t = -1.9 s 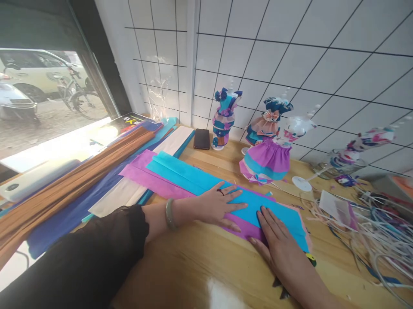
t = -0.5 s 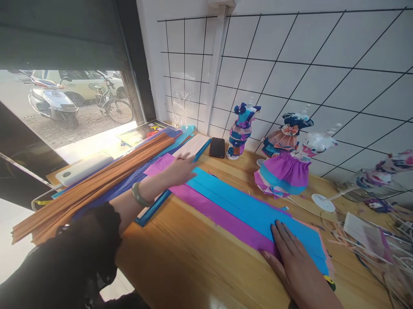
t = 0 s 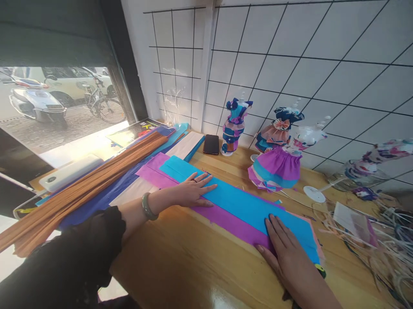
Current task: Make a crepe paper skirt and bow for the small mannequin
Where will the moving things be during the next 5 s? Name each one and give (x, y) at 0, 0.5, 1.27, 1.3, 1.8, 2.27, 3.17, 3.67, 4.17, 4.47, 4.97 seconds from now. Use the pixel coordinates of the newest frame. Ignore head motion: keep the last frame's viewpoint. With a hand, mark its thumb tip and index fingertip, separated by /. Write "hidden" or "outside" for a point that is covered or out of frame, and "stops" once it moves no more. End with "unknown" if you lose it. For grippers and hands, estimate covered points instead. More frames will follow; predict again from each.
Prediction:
turquoise crepe paper strip: (232, 199) (230, 199) (230, 199) (230, 199) (237, 205) (238, 207) stops
left hand: (212, 207)/(219, 186) (217, 188)/(218, 179) (215, 190)/(219, 178) (215, 190)/(219, 178) (218, 198)/(222, 182) (215, 190)/(216, 180) (203, 187)/(203, 182) (204, 185)/(205, 183) (204, 182)/(204, 182) (205, 180)/(204, 181) (204, 194)/(199, 190)
right hand: (257, 248)/(264, 221) (263, 243)/(265, 222) (314, 237)/(312, 232) (313, 237)/(310, 232) (318, 242)/(315, 235) (286, 245)/(281, 228) (270, 247)/(265, 232) (270, 247)/(265, 232) (269, 244)/(264, 231) stops

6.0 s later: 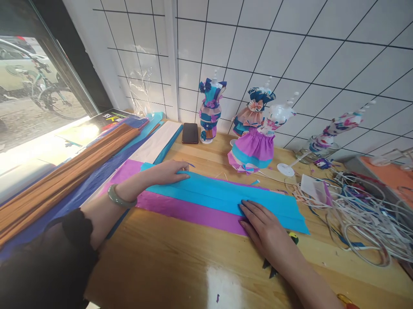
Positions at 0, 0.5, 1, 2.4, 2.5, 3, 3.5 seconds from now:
left hand: (190, 177)/(188, 174) (184, 174)/(175, 174) (171, 172)/(166, 171) (206, 226)/(216, 196) (204, 223)/(214, 194) (191, 186)/(186, 166) (181, 173)/(171, 158)

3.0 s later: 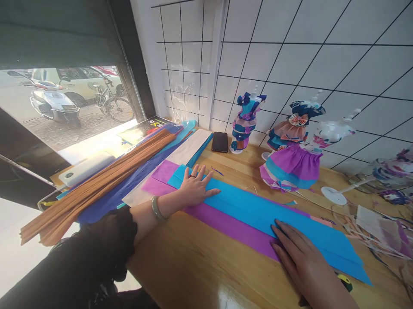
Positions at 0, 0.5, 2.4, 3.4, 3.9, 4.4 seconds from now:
turquoise crepe paper strip: (253, 211) (250, 210) hidden (242, 203) stops
yellow and black thread snips: (326, 294) (326, 294) hidden (402, 270) (405, 270) (407, 270)
left hand: (219, 192)/(215, 172) (210, 179)/(201, 163) unknown

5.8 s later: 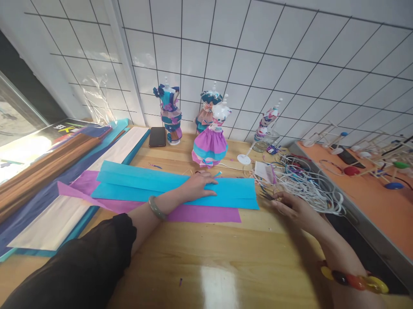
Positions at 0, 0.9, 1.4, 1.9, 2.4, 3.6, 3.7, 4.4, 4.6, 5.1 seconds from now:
yellow and black thread snips: (271, 197) (264, 201) (261, 201) (260, 201) (260, 201) (260, 201) (260, 201) (256, 201) stops
right hand: (272, 203)/(272, 202) (265, 205)/(259, 199) (261, 204)/(258, 199) (261, 204)/(258, 199) (261, 205)/(257, 199) (261, 204)/(258, 200) (261, 204)/(258, 200) (256, 203)/(256, 199) stops

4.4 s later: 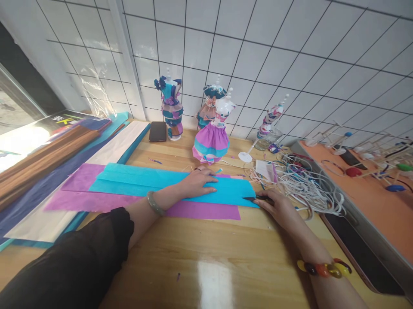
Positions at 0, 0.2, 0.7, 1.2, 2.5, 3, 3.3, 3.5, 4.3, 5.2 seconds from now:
yellow and black thread snips: (256, 199) (256, 199) (255, 198) (253, 198) (247, 196) (247, 196) (247, 196) (247, 196) (241, 196) (240, 195)
right hand: (255, 201)/(256, 197) (255, 202)/(256, 197) (256, 201)/(255, 197) (252, 201)/(253, 197) (246, 199)/(247, 196) (246, 199)/(247, 196) (246, 199)/(248, 197) (246, 200)/(247, 196) (240, 200)/(241, 196) (239, 200)/(239, 196)

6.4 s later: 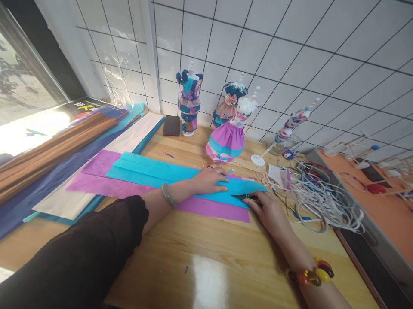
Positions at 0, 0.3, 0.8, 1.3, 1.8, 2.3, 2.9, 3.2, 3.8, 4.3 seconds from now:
yellow and black thread snips: (247, 197) (246, 198) (241, 197) (240, 197) (239, 196) (238, 196) (237, 195) (234, 194) stops
left hand: (229, 191)/(231, 184) (229, 191)/(230, 183) (229, 190)/(231, 184) (229, 189)/(231, 184) (228, 189)/(229, 184) (229, 189)/(230, 184) (230, 185)/(230, 185) (230, 185)/(229, 186) (228, 183)/(228, 186) (224, 178)/(232, 180)
right hand: (245, 201)/(246, 198) (244, 202)/(244, 196) (240, 200)/(241, 194) (238, 201)/(239, 195) (238, 201)/(239, 194) (237, 199)/(238, 195) (235, 199)/(236, 195) (231, 197)/(234, 194) stops

